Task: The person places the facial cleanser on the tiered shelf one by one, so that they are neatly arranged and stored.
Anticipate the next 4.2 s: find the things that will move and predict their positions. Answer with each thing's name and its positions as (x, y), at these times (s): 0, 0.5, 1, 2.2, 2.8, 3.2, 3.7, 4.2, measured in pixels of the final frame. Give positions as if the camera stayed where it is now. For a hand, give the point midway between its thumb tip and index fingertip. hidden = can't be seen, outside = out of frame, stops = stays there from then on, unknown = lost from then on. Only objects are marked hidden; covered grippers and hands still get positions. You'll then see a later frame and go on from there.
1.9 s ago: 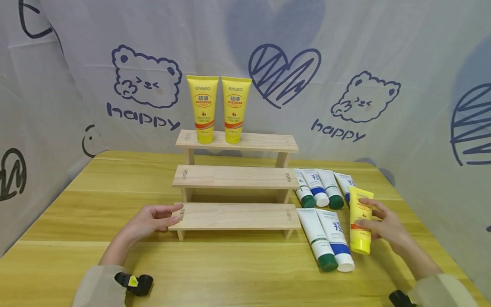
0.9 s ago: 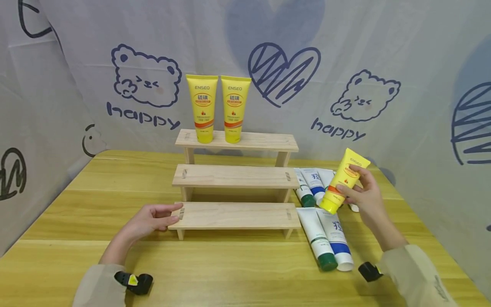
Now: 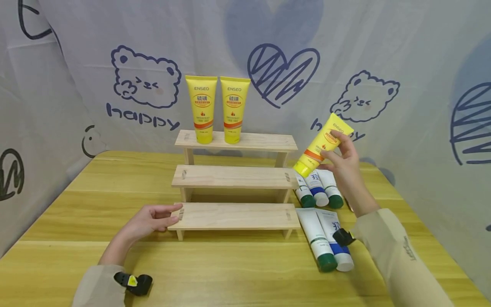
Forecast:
yellow cleanser tube: (322, 146) (308, 129) (299, 117) (272, 111) (267, 112) stops
right hand: (320, 141) (307, 125) (296, 116) (271, 110) (270, 107) (271, 112) (278, 122) (284, 132)

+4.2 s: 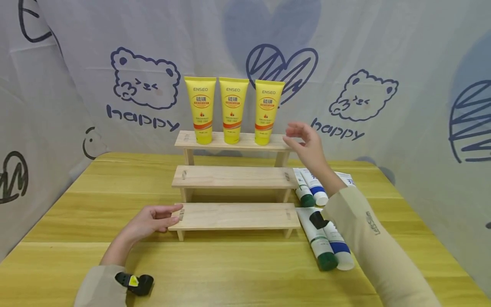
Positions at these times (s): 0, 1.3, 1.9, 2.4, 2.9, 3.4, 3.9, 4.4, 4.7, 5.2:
right hand: (283, 131) (307, 159) (317, 176) (323, 192) (328, 206) (327, 216) (325, 219) stops

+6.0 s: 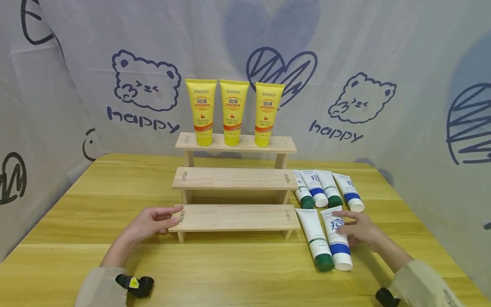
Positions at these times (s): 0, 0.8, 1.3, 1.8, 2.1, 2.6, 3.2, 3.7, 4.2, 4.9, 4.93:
white cleanser tube with blue band: (337, 238) (339, 229) (334, 212) (321, 198) (313, 192) (295, 184) (274, 174) (249, 167) (237, 154) (216, 150) (215, 150)
right hand: (328, 219) (331, 210) (329, 195) (319, 183) (311, 177) (295, 171) (275, 164) (251, 158) (237, 150) (216, 151) (215, 151)

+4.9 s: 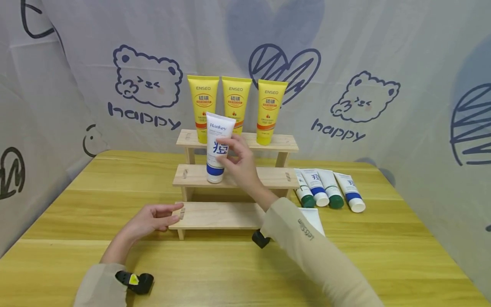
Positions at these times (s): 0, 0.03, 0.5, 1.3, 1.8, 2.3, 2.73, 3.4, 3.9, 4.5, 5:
white cleanser tube with blue band: (218, 148) (216, 148) (206, 147) (200, 147) stops
right hand: (217, 149) (216, 149) (207, 149) (203, 158) (215, 160) (228, 167) (239, 170) (261, 177) (273, 186) (293, 196) (302, 207)

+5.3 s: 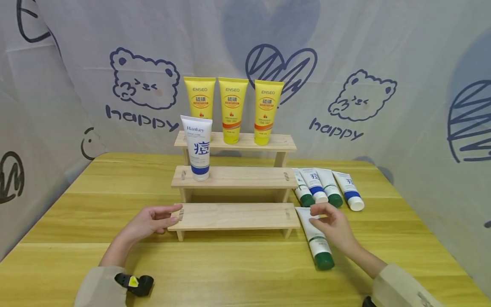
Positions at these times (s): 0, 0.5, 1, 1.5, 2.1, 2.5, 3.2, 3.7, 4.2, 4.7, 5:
white cleanser tube with green cap: (315, 238) (315, 238) (315, 238) (315, 238) (316, 238) (317, 236) (318, 222) (313, 209) (302, 197) (290, 187) (284, 182)
right hand: (305, 211) (307, 219) (305, 221) (305, 221) (308, 218) (308, 217) (312, 205) (308, 193) (303, 182) (292, 174) (286, 170)

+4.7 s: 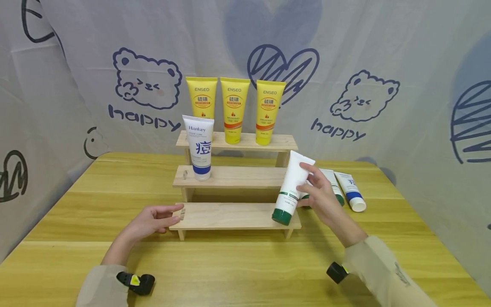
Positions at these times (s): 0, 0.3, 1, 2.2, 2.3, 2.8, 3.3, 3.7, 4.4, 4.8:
white cleanser tube with green cap: (292, 188) (285, 182) (271, 167) (247, 144) (245, 144) (233, 146) stops
right hand: (293, 174) (288, 170) (275, 156) (247, 139) (244, 139) (233, 143) (235, 154) (246, 161) (262, 174) (276, 179)

